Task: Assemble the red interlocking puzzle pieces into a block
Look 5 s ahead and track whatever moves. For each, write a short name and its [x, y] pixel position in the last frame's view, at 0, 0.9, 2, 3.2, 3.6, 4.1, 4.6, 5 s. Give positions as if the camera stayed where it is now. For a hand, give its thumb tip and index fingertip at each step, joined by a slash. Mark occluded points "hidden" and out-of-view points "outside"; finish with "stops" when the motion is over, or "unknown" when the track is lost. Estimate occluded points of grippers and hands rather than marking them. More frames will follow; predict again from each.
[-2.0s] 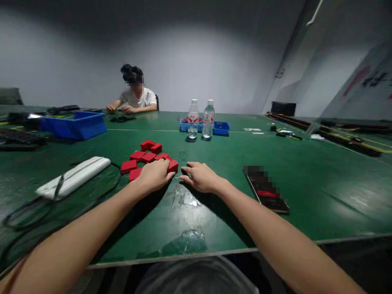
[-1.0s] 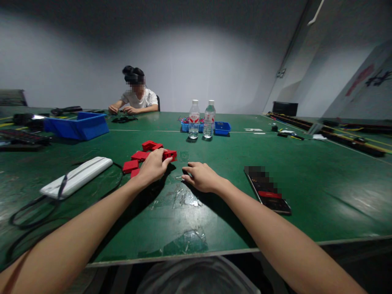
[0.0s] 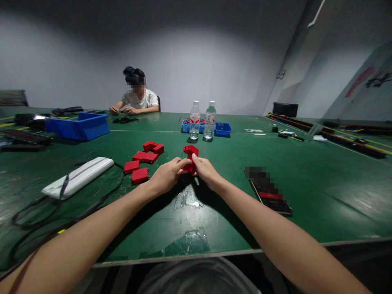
red C-shaped puzzle piece: [190, 158] [184, 166] stops
left hand: [185, 170]/[191, 165] [186, 165]/[187, 169] [185, 161]/[187, 168] [186, 161]/[187, 168] [186, 162]/[188, 169] stops
right hand: [191, 153]/[188, 166] [184, 164]/[184, 165] [187, 161]/[185, 168] stops

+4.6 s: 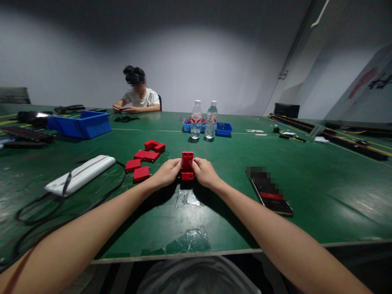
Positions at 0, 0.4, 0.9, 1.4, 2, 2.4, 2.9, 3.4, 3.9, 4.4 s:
red C-shaped puzzle piece: [187, 166] [187, 166] [187, 166] [186, 165] [193, 159] [196, 157] [196, 156] [201, 149] [189, 161] [185, 162]
flat red puzzle block: [141, 174] [141, 174] [141, 174] [141, 174] [141, 174] [145, 177] [166, 168] [174, 169] [177, 160] [177, 167]
left hand: [187, 161]/[188, 170] [187, 161]/[187, 170] [186, 160]/[187, 169] [188, 161]/[187, 170] [180, 158]/[178, 164] [162, 161]/[149, 162] [173, 169]/[164, 166] [179, 171]/[172, 160] [182, 157]/[175, 169] [180, 156]/[190, 164]
right hand: [190, 162]/[187, 168] [191, 162]/[187, 168] [190, 164]/[185, 167] [188, 164]/[185, 167] [194, 158]/[192, 161] [197, 159]/[194, 158] [198, 157]/[194, 157] [199, 153]/[197, 152] [188, 161]/[186, 161] [185, 162]/[186, 163]

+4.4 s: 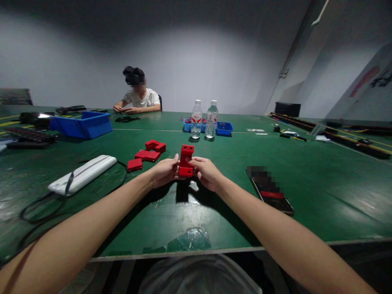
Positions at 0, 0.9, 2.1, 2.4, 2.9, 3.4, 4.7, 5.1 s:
red C-shaped puzzle piece: [186, 161] [178, 161] [178, 162] [178, 162] [178, 162] [178, 162] [179, 163] [177, 159]
flat red puzzle block: [178, 166] [194, 162] [196, 152] [198, 156] [197, 152] [195, 153] [189, 156] [186, 159]
left hand: [180, 156]/[190, 163] [182, 150]/[185, 159] [181, 150]/[185, 158] [181, 150]/[185, 158] [181, 150]/[185, 158] [182, 150]/[185, 158] [179, 149]/[190, 155] [182, 149]/[184, 151]
right hand: [186, 161]/[187, 162] [193, 162]/[193, 158] [202, 145]/[194, 150] [203, 145]/[196, 155] [194, 153]/[196, 148] [197, 147]/[193, 150] [193, 148]/[190, 160] [190, 153]/[192, 166]

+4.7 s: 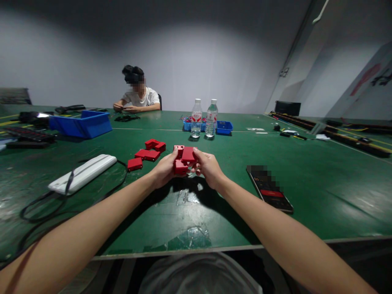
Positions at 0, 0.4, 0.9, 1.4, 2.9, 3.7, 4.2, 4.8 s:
left hand: [179, 148]/[190, 154] [182, 148]/[184, 150] [187, 153]/[184, 151] [189, 157]/[183, 150] [189, 158]/[183, 149] [181, 147]/[182, 150] [186, 153]/[185, 149] [185, 150]/[186, 149]
right hand: [193, 147]/[190, 159] [189, 152]/[192, 165] [186, 155]/[193, 165] [186, 158]/[186, 162] unknown

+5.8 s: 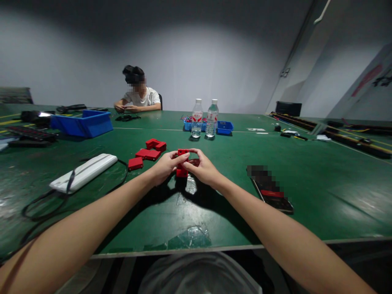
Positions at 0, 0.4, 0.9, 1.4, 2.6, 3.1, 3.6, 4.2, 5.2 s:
flat red puzzle block: [135, 163] [135, 163] hidden hidden hidden [193, 168] [194, 166] [199, 152] [199, 155]
flat red puzzle block: [153, 154] [153, 154] [153, 154] [156, 153] [162, 152] stops
left hand: [191, 156]/[190, 155] [184, 149]/[185, 158] [162, 158]/[147, 158] [174, 167]/[163, 162] [187, 172]/[186, 151] [184, 178]/[184, 155] [181, 177]/[180, 159] stops
right hand: [182, 164]/[186, 152] [182, 163]/[186, 150] [183, 161]/[188, 151] [182, 163]/[187, 150] [185, 160]/[184, 151] [190, 169]/[188, 164] [194, 172]/[194, 160] [193, 158]/[199, 148] [191, 161]/[194, 153]

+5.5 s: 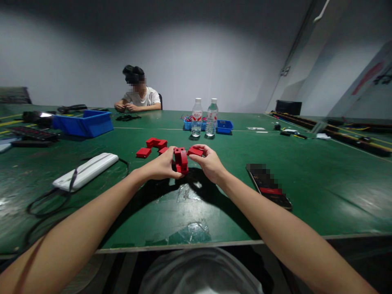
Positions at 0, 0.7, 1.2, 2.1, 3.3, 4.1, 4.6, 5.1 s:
flat red puzzle block: [184, 160] [185, 160] [185, 159] [186, 158] [178, 153] [181, 154] [181, 154] [183, 151]
flat red puzzle block: [196, 152] [197, 151] [195, 150] [199, 148] [186, 154] [187, 152] stops
left hand: [183, 175]/[182, 156] [183, 175]/[182, 157] [183, 175]/[183, 156] [185, 175]/[182, 156] [189, 166]/[179, 146] [185, 148]/[186, 150] [183, 147]/[186, 148] [177, 144]/[190, 149]
right hand: [190, 156]/[195, 147] [192, 155]/[198, 145] [190, 155]/[193, 150] [193, 152]/[195, 146] [186, 162]/[187, 148] [188, 155]/[187, 135] [184, 159]/[186, 135] [175, 173]/[186, 139]

